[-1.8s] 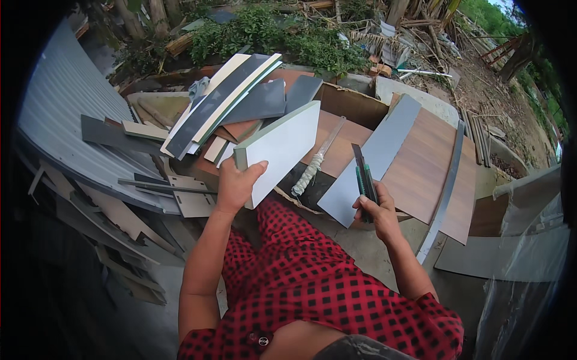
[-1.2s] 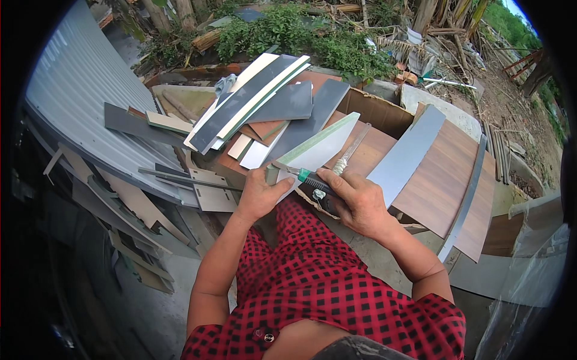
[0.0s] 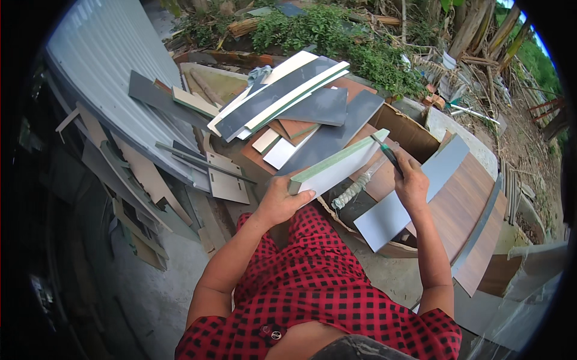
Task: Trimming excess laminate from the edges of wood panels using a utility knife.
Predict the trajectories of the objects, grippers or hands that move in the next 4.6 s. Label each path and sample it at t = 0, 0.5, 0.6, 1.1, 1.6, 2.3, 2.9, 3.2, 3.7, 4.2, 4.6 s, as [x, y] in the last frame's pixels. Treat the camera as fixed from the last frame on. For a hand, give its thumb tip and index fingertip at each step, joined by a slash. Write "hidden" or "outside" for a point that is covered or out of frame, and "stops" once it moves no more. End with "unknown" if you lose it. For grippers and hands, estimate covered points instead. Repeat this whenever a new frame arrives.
green and black utility knife: [389, 155] [385, 183] [392, 180] [407, 144] [388, 175] [365, 199] [374, 172] [326, 194] [382, 151] [375, 190] [412, 202]
white rectangular panel: [338, 166] [325, 179] [334, 179] [354, 177] [354, 199] [352, 178] [342, 172] [338, 169] [333, 174] [335, 170] [382, 184]
left hand: [311, 193]/[311, 173] [308, 177]/[313, 171] [311, 175]/[314, 170] [317, 183]/[326, 179] [315, 236]/[313, 197] [322, 210]/[326, 188] [318, 201]/[317, 190] [316, 198]/[319, 192] [312, 202]/[314, 192] [298, 190]/[300, 175] [345, 200]/[352, 190]
right hand: [398, 171]/[397, 151] [378, 188]/[373, 184] [389, 182]/[381, 182] [399, 169]/[392, 174] [388, 175]/[385, 186] [375, 218]/[373, 192] [376, 190]/[383, 165] [330, 212]/[330, 183] [377, 159]/[386, 143] [370, 194]/[357, 192] [405, 202]/[393, 193]

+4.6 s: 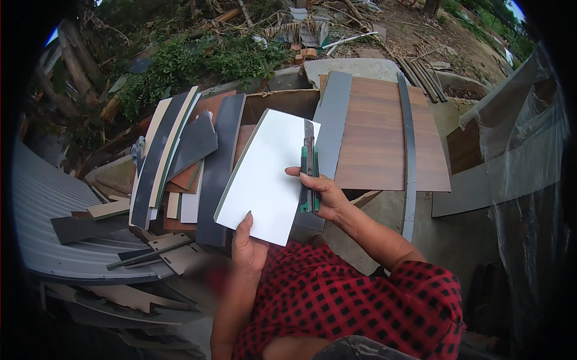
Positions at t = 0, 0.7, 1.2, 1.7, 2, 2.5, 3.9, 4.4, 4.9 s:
green and black utility knife: [309, 167] [390, 168] [388, 162] [383, 159] [384, 160] [385, 159] [310, 126] [271, 146] [282, 136]
white rectangular panel: [269, 175] [361, 179] [361, 171] [360, 168] [361, 169] [361, 169] [292, 147] [257, 160] [267, 156]
wide dark gray plank: [219, 168] [219, 168] [219, 168] [219, 168] [221, 172] [221, 170] [232, 214] [186, 244] [214, 252]
left hand: [246, 216]/[251, 200] [337, 225]/[336, 217] [320, 225]/[322, 218] [195, 245]/[194, 246] [202, 236]/[204, 232] [214, 229]/[215, 226] [221, 284]/[217, 267] [194, 327]/[184, 308] [205, 309]/[197, 289]
right hand: [301, 175]/[287, 173] [387, 175]/[385, 176] [386, 168]/[384, 169] [379, 166]/[378, 168] [379, 166]/[378, 168] [381, 165]/[379, 167] [302, 131]/[304, 132] [263, 151]/[266, 151] [275, 139]/[276, 142]

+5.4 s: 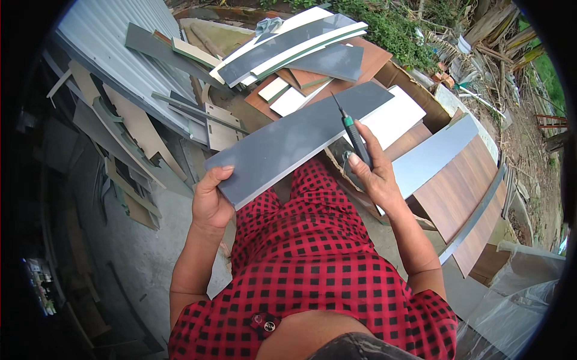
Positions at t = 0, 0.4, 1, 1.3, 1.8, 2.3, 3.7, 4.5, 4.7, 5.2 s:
green and black utility knife: [352, 133] [268, 183] [316, 149] [322, 145] [381, 111] [316, 168] [383, 131] [424, 112] [413, 110] [430, 122]
wide dark gray plank: [299, 141] [304, 133] [306, 134] [308, 130] [307, 131] [304, 143] [311, 149] [321, 141] [321, 141] [313, 137]
left hand: [229, 169]/[241, 153] [222, 151]/[238, 146] [216, 158]/[236, 154] [212, 159]/[233, 157] [216, 165]/[235, 161] [226, 187]/[240, 167] [245, 208]/[248, 172] [241, 209]/[243, 174] [242, 210]/[243, 174] [229, 191]/[232, 167]
right hand: [351, 156]/[359, 124] [282, 212]/[275, 182] [312, 181]/[326, 146] [318, 172]/[330, 139] [368, 117]/[380, 113] [331, 194]/[325, 161] [387, 156]/[387, 127] [423, 128]/[427, 110] [413, 129]/[419, 109] [417, 134]/[421, 126]

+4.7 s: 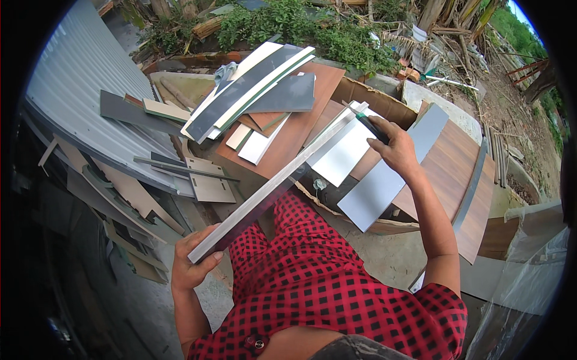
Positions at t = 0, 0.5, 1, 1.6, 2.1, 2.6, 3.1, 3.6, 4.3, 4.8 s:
green and black utility knife: [366, 122] [388, 127] [346, 169] [437, 187] [443, 183] [441, 180] [433, 183] [428, 183] [442, 185] [369, 161]
wide dark gray plank: [278, 182] [273, 178] [311, 156] [416, 190] [427, 184] [427, 181] stops
left hand: [222, 257]/[215, 226] [208, 242]/[208, 221] [222, 208]/[237, 195] [372, 230]/[379, 224] [376, 238]/[375, 229] [329, 189]/[333, 188] [310, 163]/[311, 166] [314, 154]/[312, 160] [326, 149]/[328, 147] [312, 167]/[315, 160]
right hand: [371, 141]/[372, 119] [378, 144]/[381, 134] [338, 177]/[320, 171] [432, 188]/[426, 190] [438, 185]/[435, 190] [435, 183]/[436, 188] [429, 190]/[432, 197] [425, 195]/[431, 198] [433, 192]/[435, 198] [372, 184]/[374, 151]

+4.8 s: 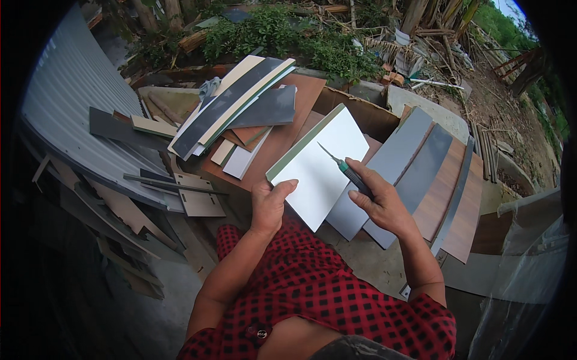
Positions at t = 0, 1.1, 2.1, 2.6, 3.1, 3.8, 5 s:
green and black utility knife: [348, 172] [357, 153] [347, 145] [279, 175] [360, 120] [352, 188] [444, 207]
white rectangular panel: [318, 166] [298, 173] [304, 154] [286, 149] [285, 161] [328, 162] [385, 200]
long narrow gray strip: [453, 202] [453, 202] [453, 202] [453, 202] [453, 202] [453, 202] [449, 218]
left hand: [293, 181]/[296, 174] [251, 197]/[259, 184] [282, 202]/[285, 178] [265, 189]/[264, 183] [255, 204]/[254, 192] [283, 185]/[287, 175] [340, 220]/[347, 213]
right hand: [353, 195]/[353, 161] [347, 167]/[347, 169] [315, 160]/[321, 152] [301, 195]/[305, 173] [358, 140]/[366, 137] [337, 192]/[326, 188] [441, 216]/[450, 206]

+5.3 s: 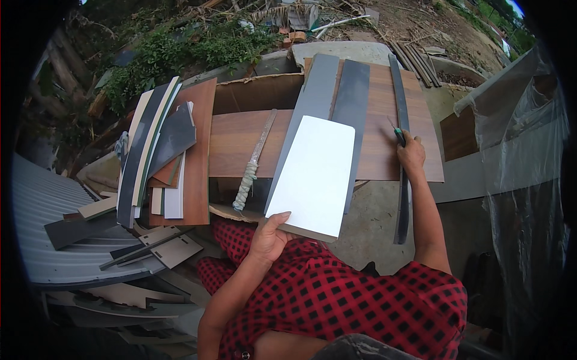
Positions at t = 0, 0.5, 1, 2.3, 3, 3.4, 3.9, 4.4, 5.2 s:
green and black utility knife: [398, 135] [417, 130] [368, 183] [391, 207] [396, 159] [334, 166] [314, 190] [308, 187] [290, 164]
white rectangular panel: [312, 176] [315, 177] [320, 178] [373, 176] [381, 134] stops
long narrow gray strip: [404, 147] [417, 141] [403, 140] stops
narrow cream strip with green edge: [151, 139] [151, 139] [151, 139] [151, 139] [151, 139] [151, 139] [153, 142] [157, 156] [136, 189]
left hand: [285, 214]/[291, 203] [292, 217]/[303, 211] [298, 219]/[311, 216] [360, 232]/[364, 215] [238, 206]/[243, 190] [149, 210]/[157, 209] [142, 192]/[156, 190] [152, 214]/[166, 208] [129, 250]/[127, 238]
right hand: [402, 146]/[403, 131] [417, 137]/[419, 125] [352, 185]/[360, 182] [390, 225]/[393, 202] [401, 172]/[399, 155] [335, 182]/[333, 168] [311, 201]/[309, 186] [302, 199]/[305, 191] [288, 171]/[281, 159]

